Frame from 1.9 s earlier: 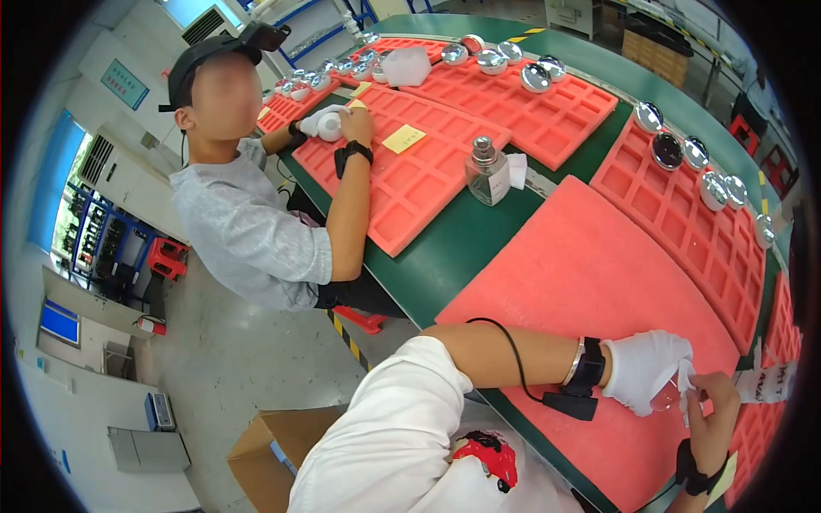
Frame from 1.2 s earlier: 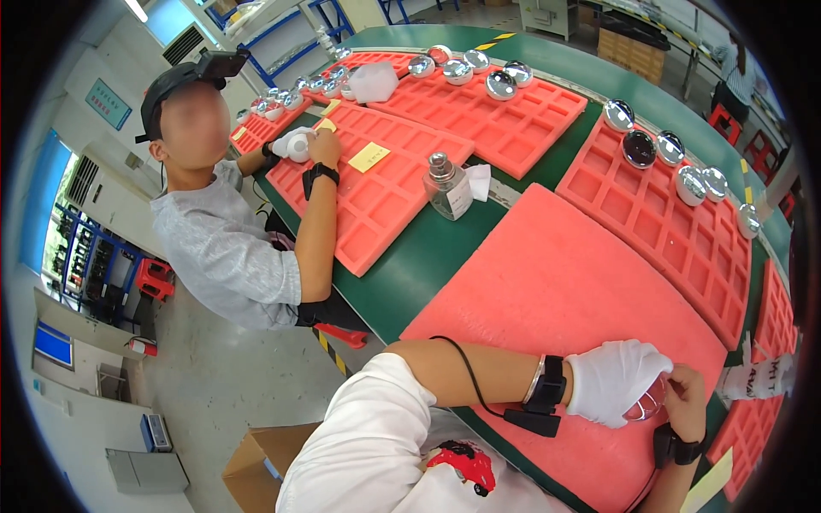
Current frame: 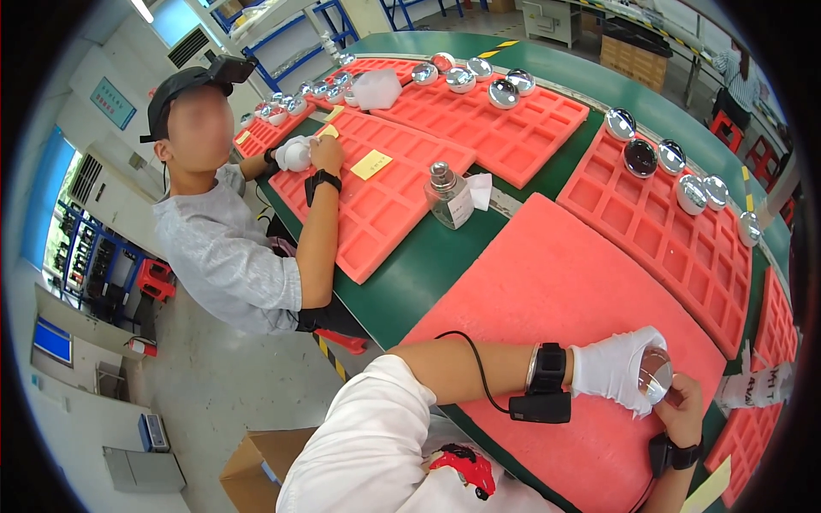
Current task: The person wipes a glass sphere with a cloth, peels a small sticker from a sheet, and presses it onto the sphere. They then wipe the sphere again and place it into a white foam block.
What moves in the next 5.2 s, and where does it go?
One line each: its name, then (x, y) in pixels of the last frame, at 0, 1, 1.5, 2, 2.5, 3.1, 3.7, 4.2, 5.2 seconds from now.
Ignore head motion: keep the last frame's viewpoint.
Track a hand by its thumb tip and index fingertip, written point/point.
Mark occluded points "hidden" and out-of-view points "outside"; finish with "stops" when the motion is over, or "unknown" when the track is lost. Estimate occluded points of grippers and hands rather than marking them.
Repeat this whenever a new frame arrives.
left hand: (645, 404)/(656, 358) (652, 388)/(658, 349) (653, 392)/(658, 354) (647, 396)/(653, 355) stops

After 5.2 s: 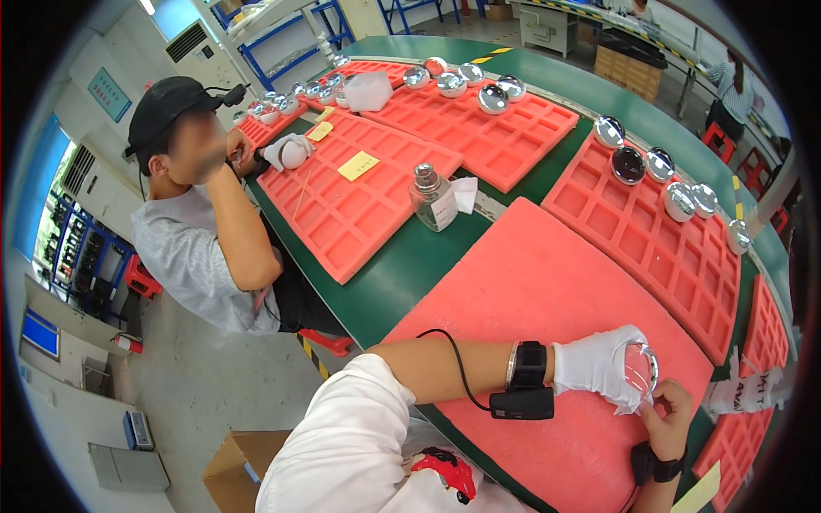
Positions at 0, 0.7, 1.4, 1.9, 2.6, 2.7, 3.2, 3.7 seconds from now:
white sphere with mirrored glass dome: (640, 368) (625, 391) (611, 406) (600, 420) (579, 455) (580, 464) (567, 440) hidden
small white wiping cloth: (632, 404) (648, 396) (638, 391) (598, 434) (607, 454) (602, 468) (615, 443) (598, 425)
left hand: (628, 404)/(639, 357) (611, 436)/(645, 371) (582, 456)/(642, 385) (575, 460)/(636, 391) (566, 462)/(626, 425) (572, 467)/(618, 446) (554, 456)/(603, 435) (570, 457)/(606, 442)
right hand: (640, 407)/(653, 400) (646, 403)/(655, 394) (642, 405)/(642, 392) (607, 446)/(608, 444) (606, 475)/(612, 459) (594, 493)/(599, 485) (553, 485)/(606, 452) (553, 467)/(587, 446)

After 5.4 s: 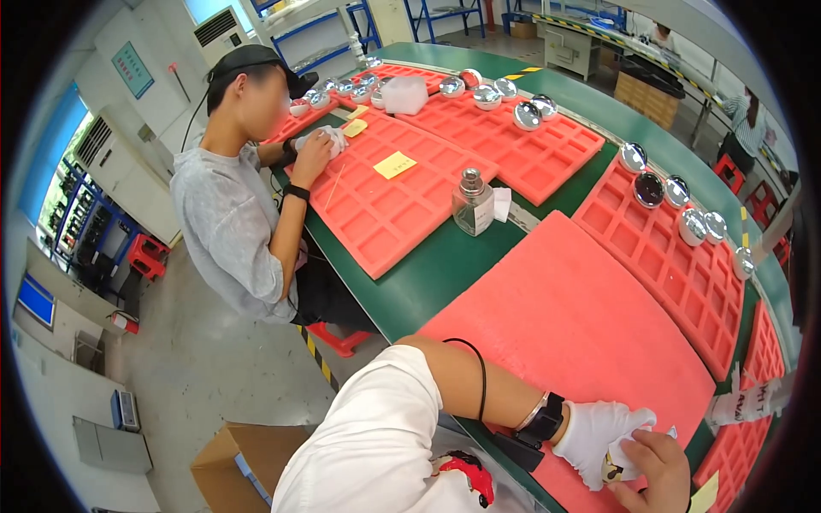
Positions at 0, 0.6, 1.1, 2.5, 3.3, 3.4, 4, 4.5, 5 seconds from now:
white sphere with mirrored glass dome: (620, 462) (619, 458) (618, 458) hidden (639, 405) (637, 406) (628, 420) (620, 431) (608, 459)
small white wiping cloth: (631, 453) (637, 447) (634, 448) (632, 442) (632, 414) (630, 419) (623, 405) (618, 456) (634, 471)
left hand: (591, 479)/(642, 425) (590, 482)/(638, 424) (590, 481)/(639, 422) (602, 479)/(647, 421) (628, 436)/(643, 399) (630, 431)/(644, 397) (617, 443)/(647, 408) (599, 456)/(645, 393) (588, 470)/(643, 421)
right hand: (621, 480)/(632, 440) (626, 476)/(633, 434) (624, 478)/(631, 437) (619, 486)/(618, 454) (615, 463)/(632, 424) (615, 462)/(633, 421) (590, 471)/(636, 404) (571, 511)/(626, 445) outside/(627, 458)

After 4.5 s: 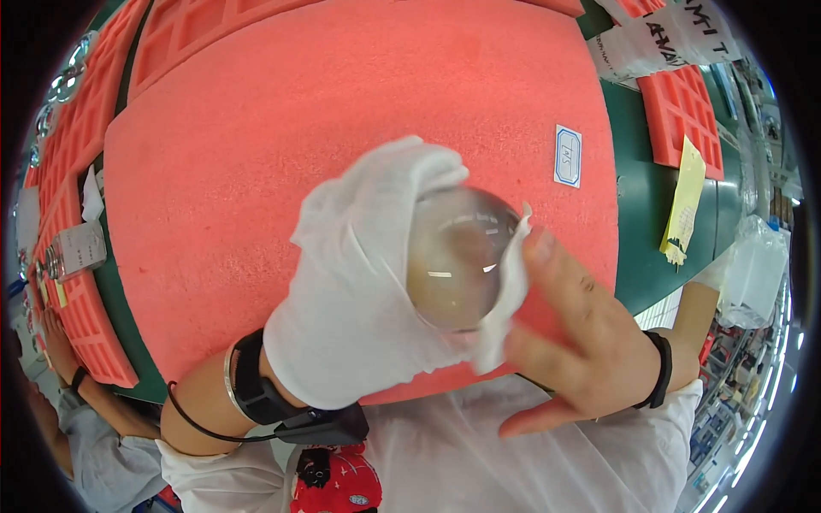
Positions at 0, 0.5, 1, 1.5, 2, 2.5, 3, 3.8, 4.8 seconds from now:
white sphere with mirrored glass dome: (464, 259) (490, 316) (500, 336) hidden hidden hidden (461, 327) (417, 289) (424, 267)
small white wiping cloth: (505, 292) (563, 281) (553, 307) (451, 327) (461, 303) (466, 308) (470, 298) (454, 306) (419, 263)
left hand: (473, 310)/(443, 156) (480, 334)/(495, 204) (481, 355)/(521, 259) (488, 358)/(505, 277) (495, 338)/(516, 256) (489, 327)/(509, 259) (479, 336)/(488, 265) (447, 335)/(448, 242) (465, 313)/(451, 167)
right hand: (505, 420)/(497, 287) (535, 408)/(529, 273) (512, 427)/(539, 252) (452, 414)/(454, 311) (451, 410)/(483, 295) (446, 421)/(475, 336) (454, 391)/(485, 250) (443, 412)/(461, 283) (420, 374)/(411, 269)

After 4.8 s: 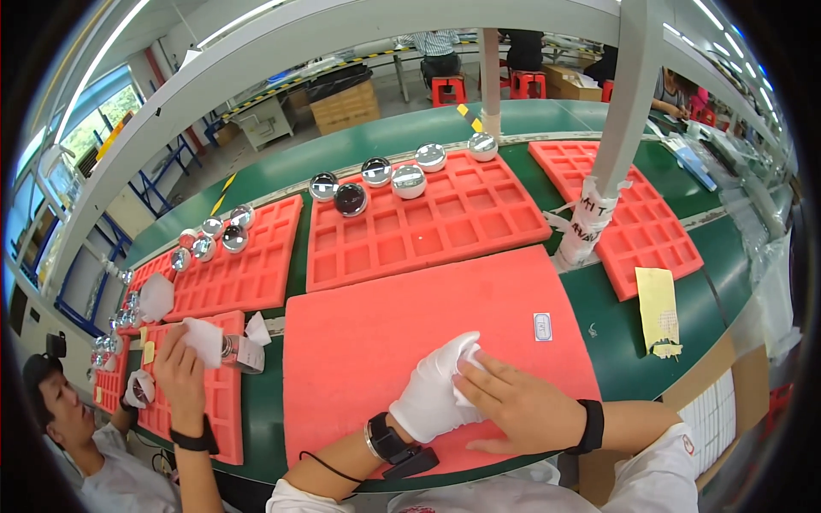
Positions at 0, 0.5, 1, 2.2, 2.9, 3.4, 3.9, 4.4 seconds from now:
white sphere with mirrored glass dome: (472, 387) (473, 382) (475, 382) (476, 381) (424, 362) (422, 365) (421, 369) (422, 378)
small white wiping cloth: (467, 376) (479, 390) (476, 385) (491, 389) (472, 374) (485, 340) (495, 345) (494, 346)
left hand: (494, 408)/(480, 342) (495, 405)/(484, 339) (492, 402)/(476, 343) (495, 404)/(477, 342) (430, 381)/(422, 330) (442, 404)/(422, 331) (434, 412)/(429, 341) (434, 409)/(436, 349)
right hand: (471, 439)/(463, 374) (486, 467)/(484, 391) (476, 456)/(481, 370) (486, 464)/(496, 378) (503, 407)/(475, 349) (514, 355)/(487, 331) (514, 345)/(495, 338) (513, 344)/(494, 339)

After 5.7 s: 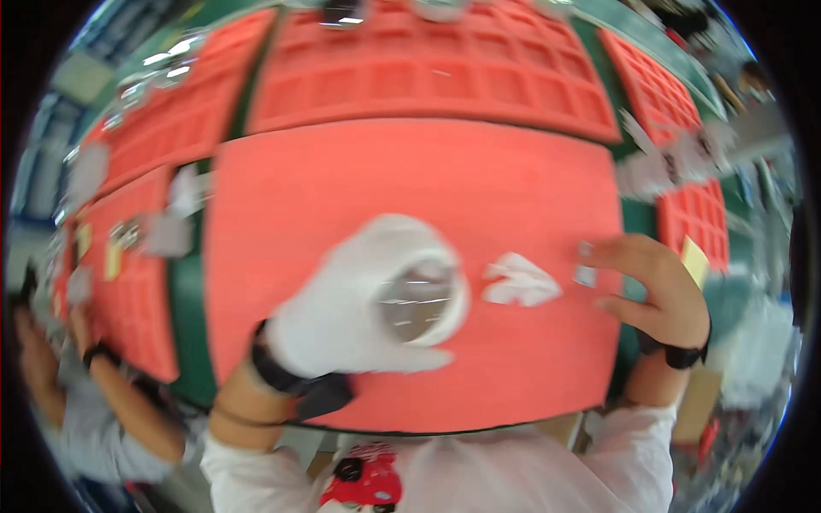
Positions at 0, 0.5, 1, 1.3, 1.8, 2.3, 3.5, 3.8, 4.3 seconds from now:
white sphere with mirrored glass dome: (421, 298) (393, 275) (419, 248) (445, 241) (449, 220) hidden (409, 150) (419, 158) (451, 183)
yellow sticker sheet: (694, 262) (680, 281) (648, 300) (635, 307) (676, 301) (463, 273) (568, 263) (563, 255) (529, 361)
left hand: (435, 351)/(451, 263) (420, 314)/(390, 222) (428, 290)/(433, 200) (437, 272)/(477, 190) (452, 266)/(468, 173) (426, 178)/(442, 140) (413, 202)/(415, 74) (498, 264)/(480, 111) (500, 351)/(499, 293)
right hand: (606, 312)/(591, 263) (671, 265)/(689, 255) (692, 279)/(693, 276) (653, 303)/(674, 281) (710, 302)/(715, 274) (519, 247)/(492, 185) (587, 232)/(576, 212) (582, 249)/(569, 199) (590, 352)/(604, 245)

